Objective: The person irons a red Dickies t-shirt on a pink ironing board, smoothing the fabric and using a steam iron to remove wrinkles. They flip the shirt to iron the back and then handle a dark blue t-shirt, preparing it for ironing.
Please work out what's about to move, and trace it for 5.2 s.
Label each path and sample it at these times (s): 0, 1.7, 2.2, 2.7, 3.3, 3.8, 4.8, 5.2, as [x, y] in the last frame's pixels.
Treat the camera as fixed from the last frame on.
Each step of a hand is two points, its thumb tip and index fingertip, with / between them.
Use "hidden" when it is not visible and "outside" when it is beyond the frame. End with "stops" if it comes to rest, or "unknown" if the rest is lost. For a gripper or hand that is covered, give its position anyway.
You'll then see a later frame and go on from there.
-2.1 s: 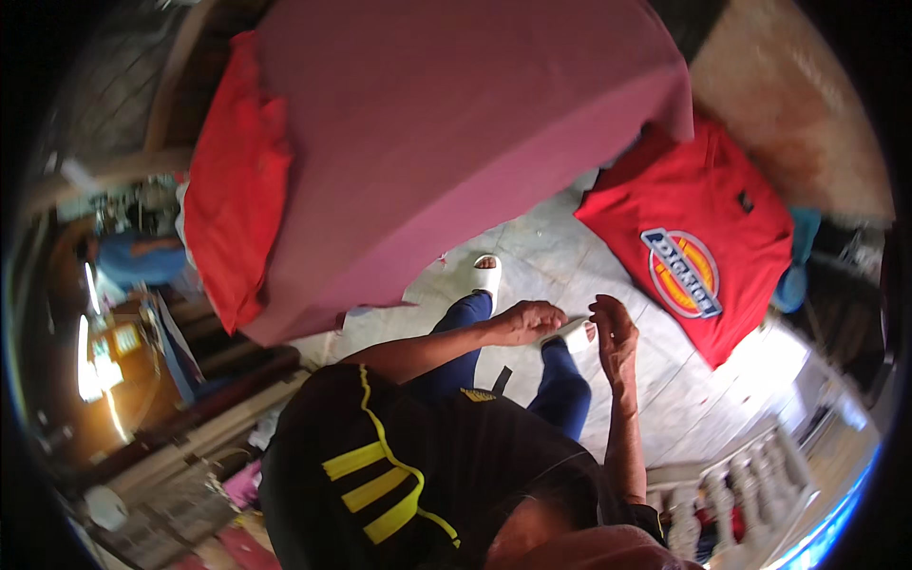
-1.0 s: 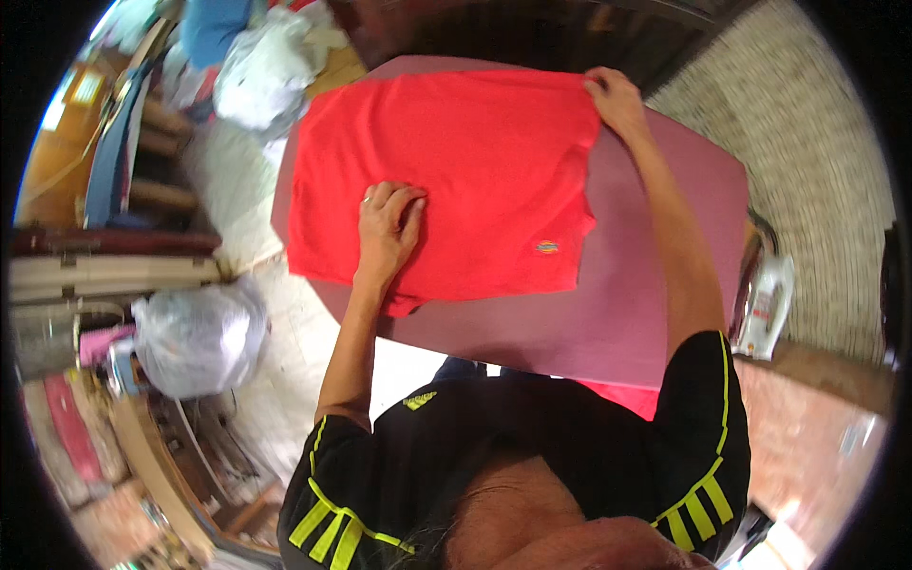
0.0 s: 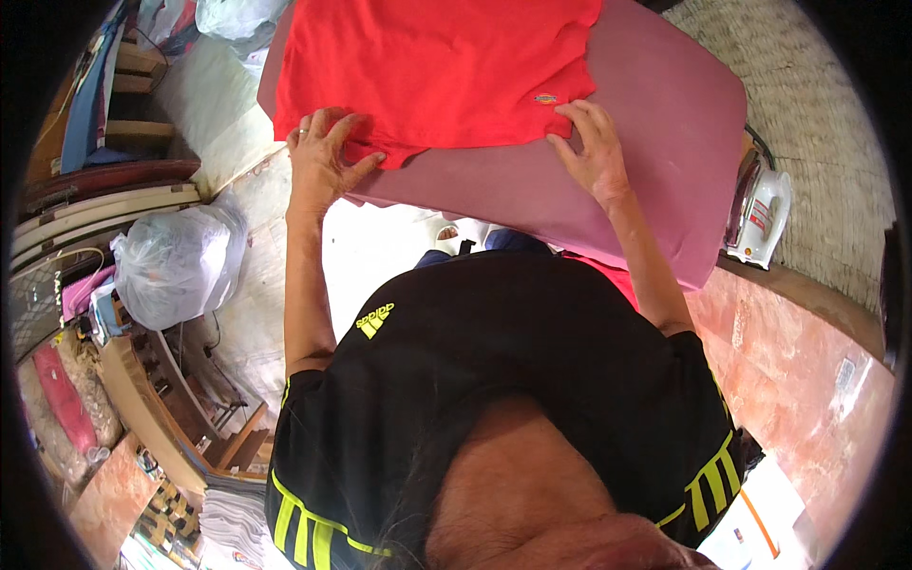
red sleeveless Dickies shirt: [435, 68] [218, 67] [209, 307] [146, 383] [319, 331] [156, 253] [486, 90] [542, 102]

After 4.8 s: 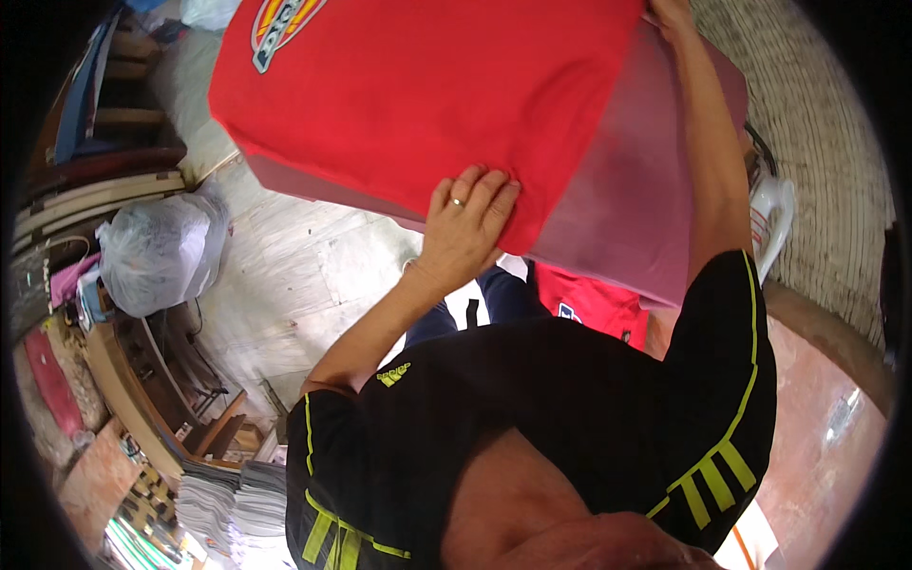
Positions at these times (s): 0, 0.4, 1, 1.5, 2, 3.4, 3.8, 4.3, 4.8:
red sleeveless Dickies shirt: [435, 78] [493, 89] [495, 92] [480, 104] [466, 64] [549, 85] [580, 110] [518, 93] [518, 93]
left hand: [503, 232]/[520, 185] [567, 254]/[616, 225] [491, 124]/[485, 69] [363, 112]/[348, 66] [246, 71]/[216, 71] [680, 25]/[683, 33] [720, 39]/[723, 46] [639, 116]/[649, 77] [476, 210]/[477, 182]
right hand: outside outside [595, 143]/[617, 100] [619, 181]/[652, 153] [650, 208]/[679, 199] [610, 264]/[616, 263] [645, 281]/[649, 283] [655, 155]/[680, 130] [609, 144]/[634, 113]

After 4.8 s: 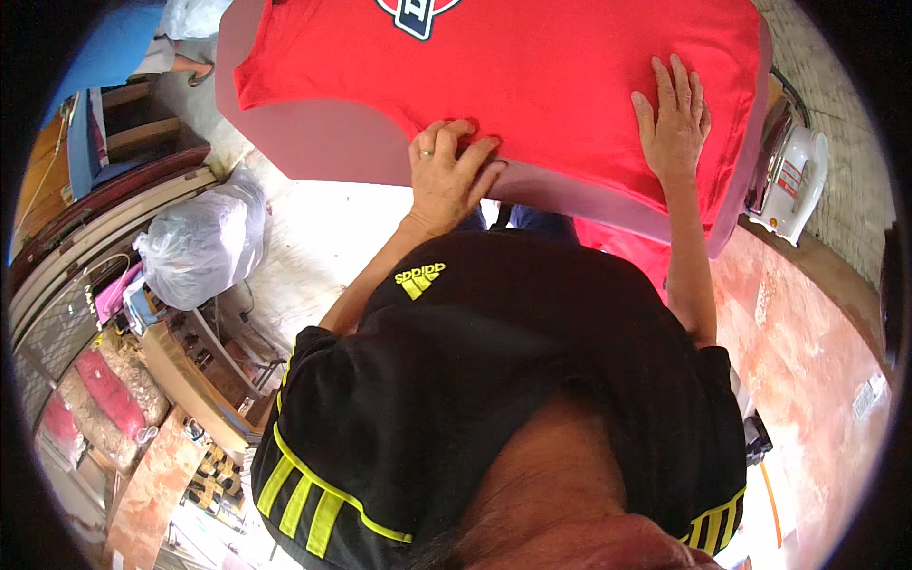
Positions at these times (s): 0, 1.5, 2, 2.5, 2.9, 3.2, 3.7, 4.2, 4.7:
white steam iron: [791, 178] [791, 178] [791, 178] [791, 178] [783, 173] [785, 194] [608, 49] [496, 125] [472, 114]
left hand: [503, 169]/[500, 143] [352, 24]/[319, 5] [462, 42]/outside [633, 214]/[673, 170] [653, 236]/[684, 203] [550, 107]/[539, 51] [516, 130]/[498, 76] [425, 139]/[422, 122] [411, 131]/[419, 118]
right hand: [631, 91]/[652, 59] [413, 107]/[395, 75] [590, 59]/[620, 18] [677, 172]/[708, 148] [803, 172]/[800, 172] [811, 180]/[802, 182] outside/[638, 1] [496, 99]/[533, 106] [469, 90]/[493, 105]

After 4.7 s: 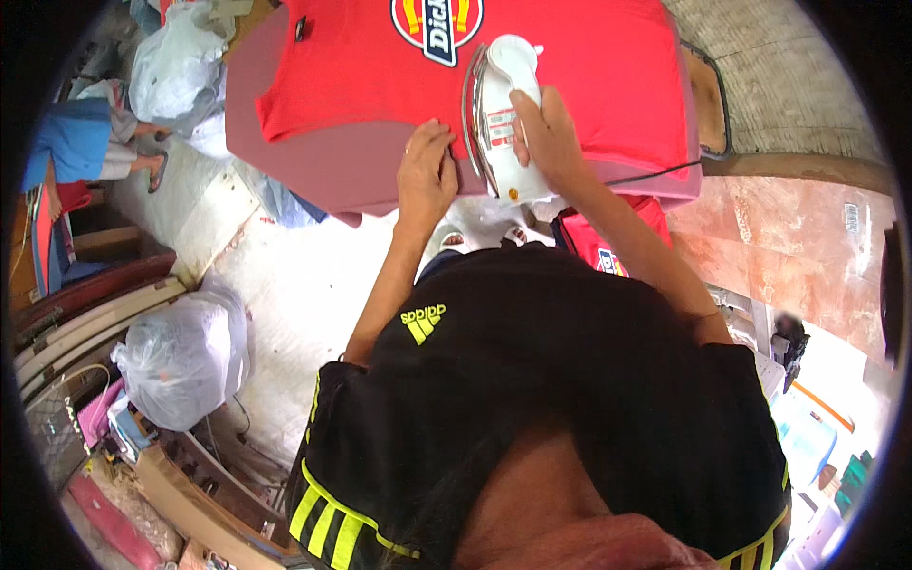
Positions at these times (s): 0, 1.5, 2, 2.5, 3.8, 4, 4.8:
white steam iron: [506, 121] [612, 17] [676, 72] [672, 98] [612, 21] [586, 3] outside
left hand: [445, 150]/[451, 137] [652, 191]/[651, 143] [667, 221]/[681, 193] [667, 234]/[681, 217] [495, 132]/[454, 107] [498, 131]/[459, 108] [462, 141]/[448, 117]
right hand: [511, 95]/[523, 110] outside/[622, 0] [691, 41]/[692, 39] [688, 66]/[686, 68] outside outside outside

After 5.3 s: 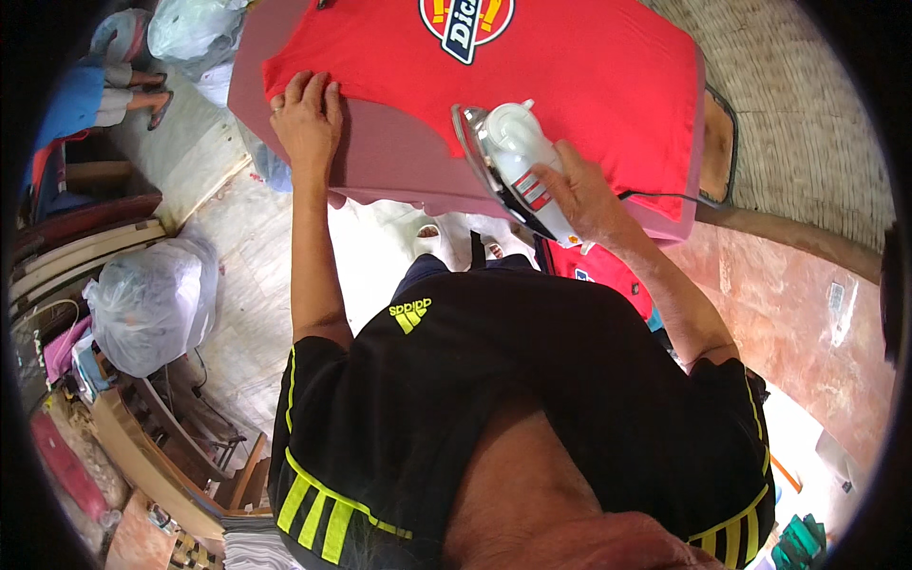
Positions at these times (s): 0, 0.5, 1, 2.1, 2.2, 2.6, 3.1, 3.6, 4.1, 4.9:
white steam iron: [520, 168] [531, 147] [674, 93] [690, 114] [688, 91] [652, 102] [603, 99] [507, 149] [336, 86] [418, 94]
left hand: [333, 84]/[325, 75] [301, 94]/[293, 79] [588, 185]/[590, 135] [594, 181]/[588, 131] [594, 185]/[590, 134] [586, 170]/[574, 121] [465, 145]/[448, 117] [292, 68]/[267, 89] [274, 83]/[274, 91] [301, 77]/[277, 72]
right hand: [536, 167]/[548, 167] [542, 146]/[555, 135] [692, 66]/[698, 67] [697, 99]/[703, 96] [702, 57]/[702, 56] [659, 39]/[657, 44] [599, 61]/[602, 67] [517, 132]/[532, 129] [340, 73]/[370, 68] [411, 72]/[423, 65]

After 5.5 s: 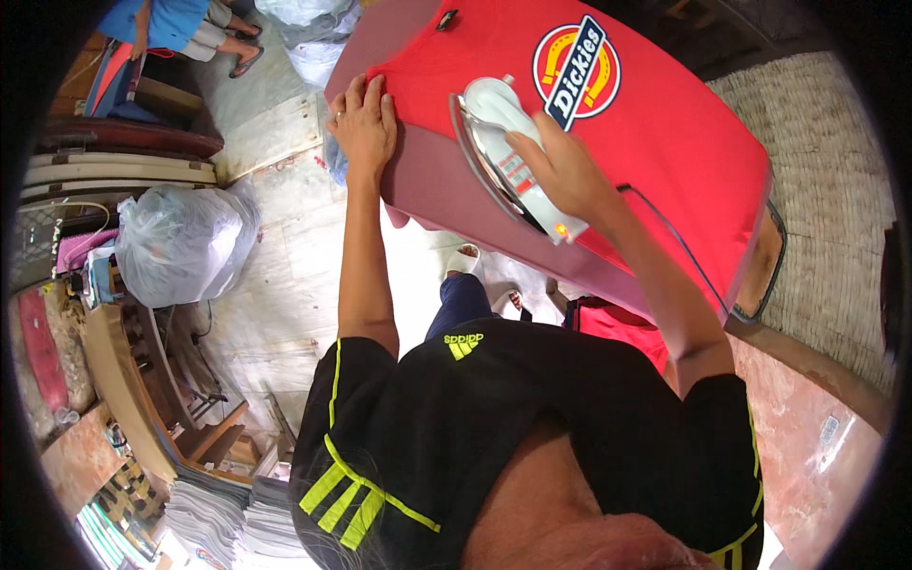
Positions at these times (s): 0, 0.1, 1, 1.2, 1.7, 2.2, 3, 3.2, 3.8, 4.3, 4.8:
red sleeveless Dickies shirt: [627, 135] [627, 135] [627, 135] [627, 135] [627, 135] [627, 135] [662, 170] [626, 168] [605, 164] [613, 141] [623, 174]
white steam iron: [513, 157] [484, 133] [667, 136] [716, 161] [773, 265] [766, 266] [773, 282] stops
left hand: [388, 96]/[381, 78] [385, 99]/[380, 80] [592, 185]/[586, 130] [600, 210]/[601, 153] [564, 190]/[557, 142] [696, 226]/[712, 221] [761, 239]/[765, 238] [740, 222]/[748, 215] [473, 143]/[472, 116] [363, 113]/[390, 91] [344, 137]/[356, 129]
right hand: [511, 137]/[528, 138] [470, 116]/[494, 114] [680, 128]/[689, 135] [732, 146]/[741, 149] [795, 251]/[789, 261] [787, 258]/[791, 257] [712, 249]/[703, 229] [672, 290]/[664, 273] [697, 327]/[714, 298] [733, 309]/[736, 291] [751, 362]/[756, 348]

